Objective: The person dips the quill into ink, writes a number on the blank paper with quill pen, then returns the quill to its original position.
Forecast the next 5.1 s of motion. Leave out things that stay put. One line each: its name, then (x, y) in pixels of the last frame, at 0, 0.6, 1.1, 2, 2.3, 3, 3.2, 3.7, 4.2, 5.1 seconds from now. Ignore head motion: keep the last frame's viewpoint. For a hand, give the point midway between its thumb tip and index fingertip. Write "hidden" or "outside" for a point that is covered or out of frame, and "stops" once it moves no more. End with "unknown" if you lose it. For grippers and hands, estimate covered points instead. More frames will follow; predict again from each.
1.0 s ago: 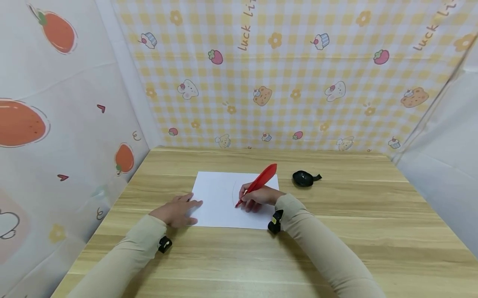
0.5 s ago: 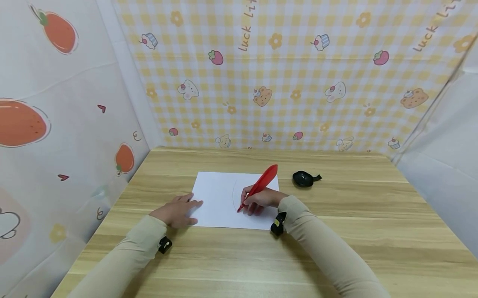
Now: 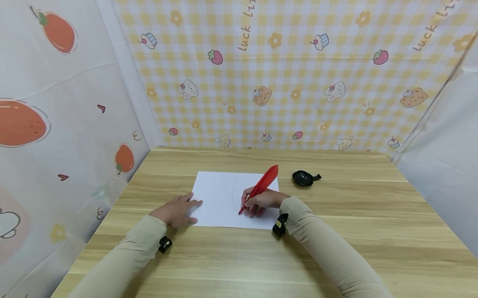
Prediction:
red feather quill pen: (262, 184) (264, 185) (265, 184) (269, 182) (268, 182) (269, 180) (269, 179) (269, 178) stops
right hand: (242, 207) (245, 210) (247, 211) (251, 208) (252, 208) (252, 206) (253, 205) (252, 203) (252, 201) (251, 198)

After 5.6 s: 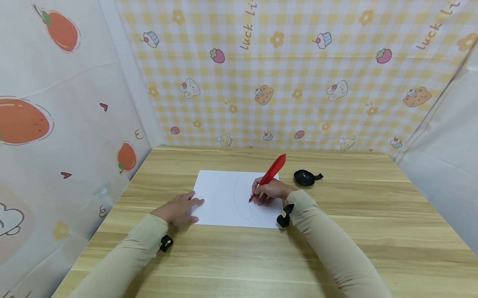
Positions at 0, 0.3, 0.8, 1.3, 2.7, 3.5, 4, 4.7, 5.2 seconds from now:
red feather quill pen: (271, 173) (270, 173) (269, 173) (268, 173) (261, 176) (260, 176) stops
right hand: (252, 194) (251, 192) (250, 191) (248, 190) (241, 192) (239, 193) stops

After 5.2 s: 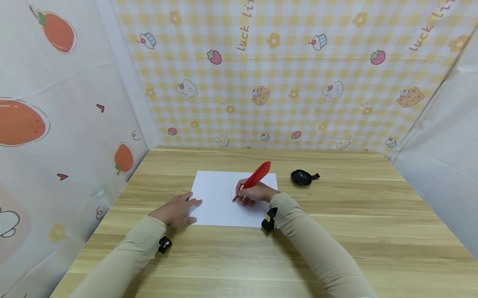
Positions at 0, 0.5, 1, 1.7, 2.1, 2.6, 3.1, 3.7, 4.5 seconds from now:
red feather quill pen: (255, 177) (258, 175) (266, 173) (280, 171) (290, 168) (304, 166) (314, 165) (328, 165) (334, 177)
right hand: (234, 195) (237, 192) (244, 189) (258, 184) (266, 181) (280, 177) (289, 174) (302, 171) (314, 173)

